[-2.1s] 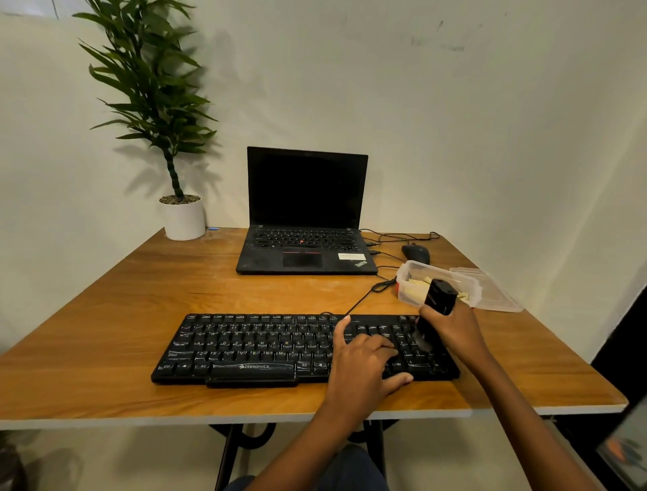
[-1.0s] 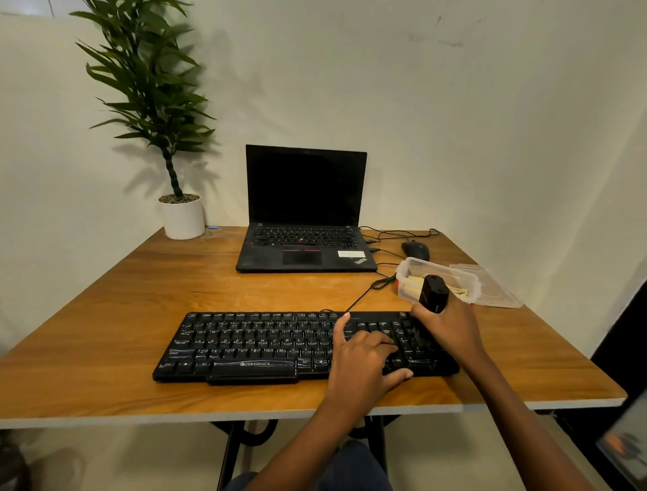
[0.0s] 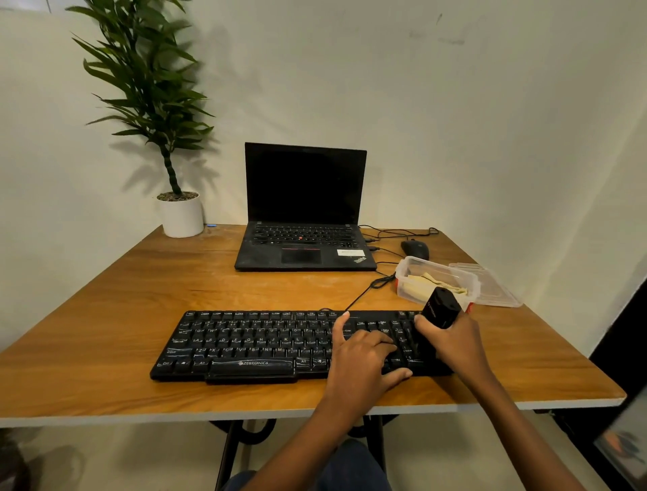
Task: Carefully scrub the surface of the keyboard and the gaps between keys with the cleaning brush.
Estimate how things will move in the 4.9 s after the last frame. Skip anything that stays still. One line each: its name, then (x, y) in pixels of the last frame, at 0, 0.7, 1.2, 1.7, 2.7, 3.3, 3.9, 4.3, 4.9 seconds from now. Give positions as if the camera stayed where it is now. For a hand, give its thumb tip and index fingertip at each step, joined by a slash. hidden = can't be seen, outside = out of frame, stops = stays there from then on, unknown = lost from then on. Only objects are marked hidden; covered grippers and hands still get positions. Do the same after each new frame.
black cleaning brush: (436, 317) (434, 315) (424, 305) (453, 341) (438, 325) (431, 330) (421, 319) (422, 316) (426, 302)
right hand: (414, 316)/(423, 320) (410, 318)/(420, 319) (405, 304)/(414, 308) (430, 336)/(436, 336) (414, 325)/(423, 326) (408, 329)/(416, 327) (401, 320)/(407, 323) (401, 310)/(409, 315) (408, 300)/(416, 299)

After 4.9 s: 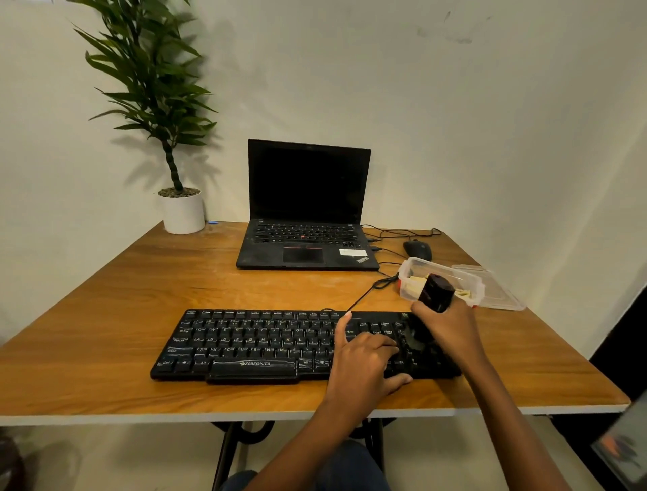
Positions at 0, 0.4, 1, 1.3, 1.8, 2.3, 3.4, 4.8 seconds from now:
black cleaning brush: (430, 305) (416, 317) (414, 310) (414, 310) (407, 300) (404, 297) (415, 291) (427, 317)
right hand: (411, 303)/(420, 302) (397, 313)/(406, 318) (394, 304)/(405, 306) (396, 302)/(408, 306) (390, 298)/(399, 298) (386, 297)/(393, 298) (396, 294)/(404, 291) (407, 317)/(415, 312)

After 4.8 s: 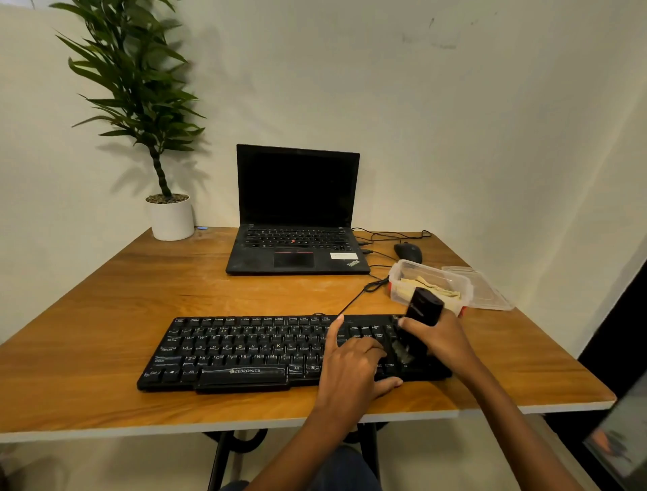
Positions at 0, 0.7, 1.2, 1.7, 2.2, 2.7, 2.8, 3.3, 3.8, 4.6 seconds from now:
black cleaning brush: (418, 320) (418, 323) (409, 344) (413, 330) (386, 324) (397, 319) (382, 318) (391, 322) (391, 324) (399, 341)
left hand: (408, 391)/(386, 366) (381, 380)/(357, 359) stops
right hand: (398, 320)/(406, 315) (392, 319)/(405, 319) (386, 340)/(393, 339) (389, 326)/(401, 329) (370, 348)/(370, 320) (392, 343)/(376, 326) (376, 343)/(361, 323) (388, 347)/(375, 332) (369, 330)/(380, 333) (376, 341)/(387, 343)

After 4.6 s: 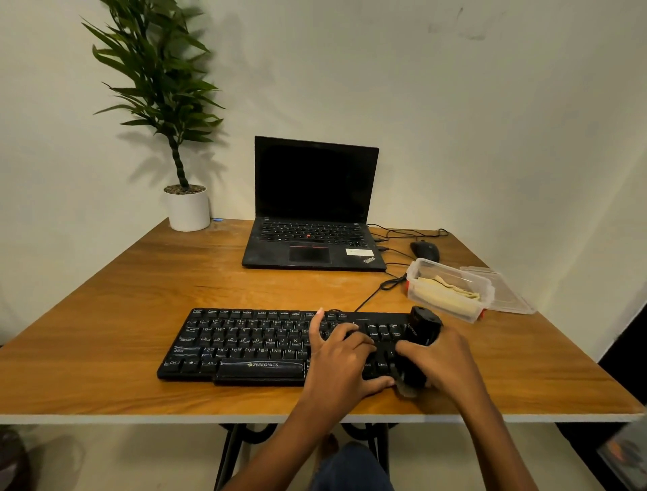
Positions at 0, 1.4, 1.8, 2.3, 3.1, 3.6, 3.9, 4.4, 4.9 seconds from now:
black cleaning brush: (419, 340) (417, 322) (474, 292) (408, 285) (408, 292) (413, 289) (412, 298) (414, 303) (416, 309)
left hand: (399, 380)/(375, 359) (399, 381)/(373, 357) (421, 375)/(403, 358) (421, 382)/(407, 374) (430, 403)/(413, 378) (423, 387)/(410, 370) (418, 382)/(402, 370) stops
right hand: (394, 339)/(406, 342) (392, 329)/(404, 330) (452, 281)/(466, 278) (390, 287)/(400, 284) (391, 294)/(399, 294) (397, 290)/(406, 290) (395, 298)/(404, 301) (395, 306)/(402, 308) (397, 310)/(409, 313)

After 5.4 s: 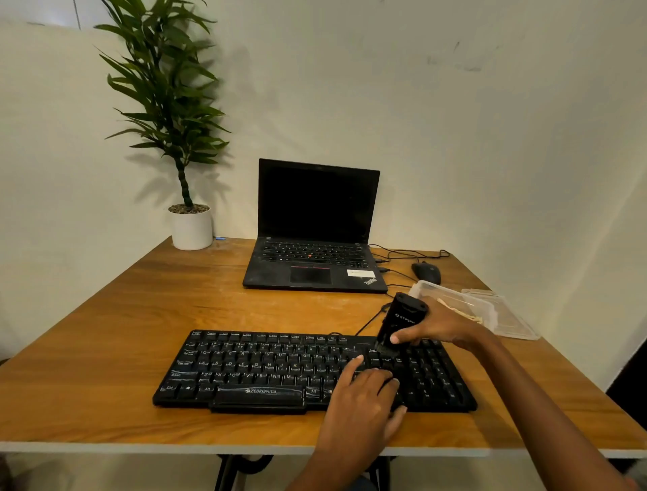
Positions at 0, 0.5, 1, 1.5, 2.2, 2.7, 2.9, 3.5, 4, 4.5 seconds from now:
black cleaning brush: (400, 322) (381, 326) (381, 328) (380, 317) (384, 322) (387, 333) (389, 328) (388, 321) (382, 317) (386, 328)
right hand: (390, 338)/(388, 320) (386, 344)/(375, 330) (382, 345)/(374, 329) (380, 338)/(370, 322) (385, 342)/(373, 325) (386, 355)/(373, 336) (385, 349)/(376, 329) (385, 347)/(376, 327) (365, 318)/(376, 315) (370, 333)/(383, 333)

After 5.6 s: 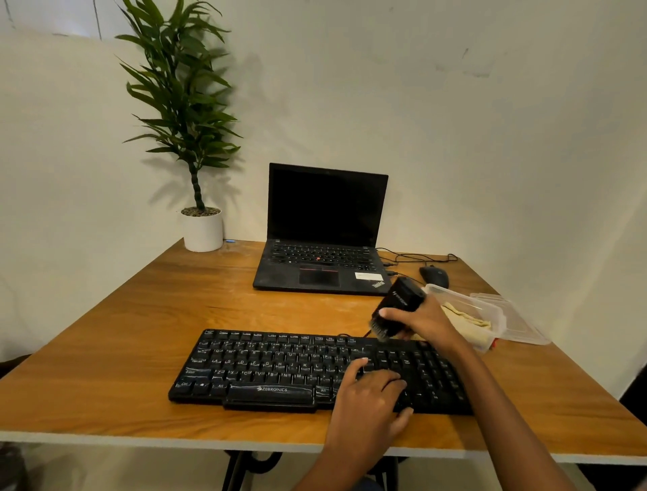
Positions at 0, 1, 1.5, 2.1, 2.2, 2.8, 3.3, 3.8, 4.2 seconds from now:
black cleaning brush: (397, 307) (398, 317) (445, 367) (425, 322) (404, 315) (356, 314) (368, 313) (368, 315) (359, 318)
left hand: (421, 423)/(414, 406) (422, 423)/(416, 405) (421, 430)/(410, 401) (261, 373)/(253, 334) (216, 328)/(219, 314) (212, 324)/(222, 325) stops
right hand: (379, 314)/(389, 303) (387, 332)/(393, 315) (421, 373)/(435, 371) (401, 328)/(413, 323) (387, 326)/(397, 311) (351, 332)/(348, 304) (360, 332)/(357, 306) (364, 332)/(359, 308) (355, 335)/(350, 311)

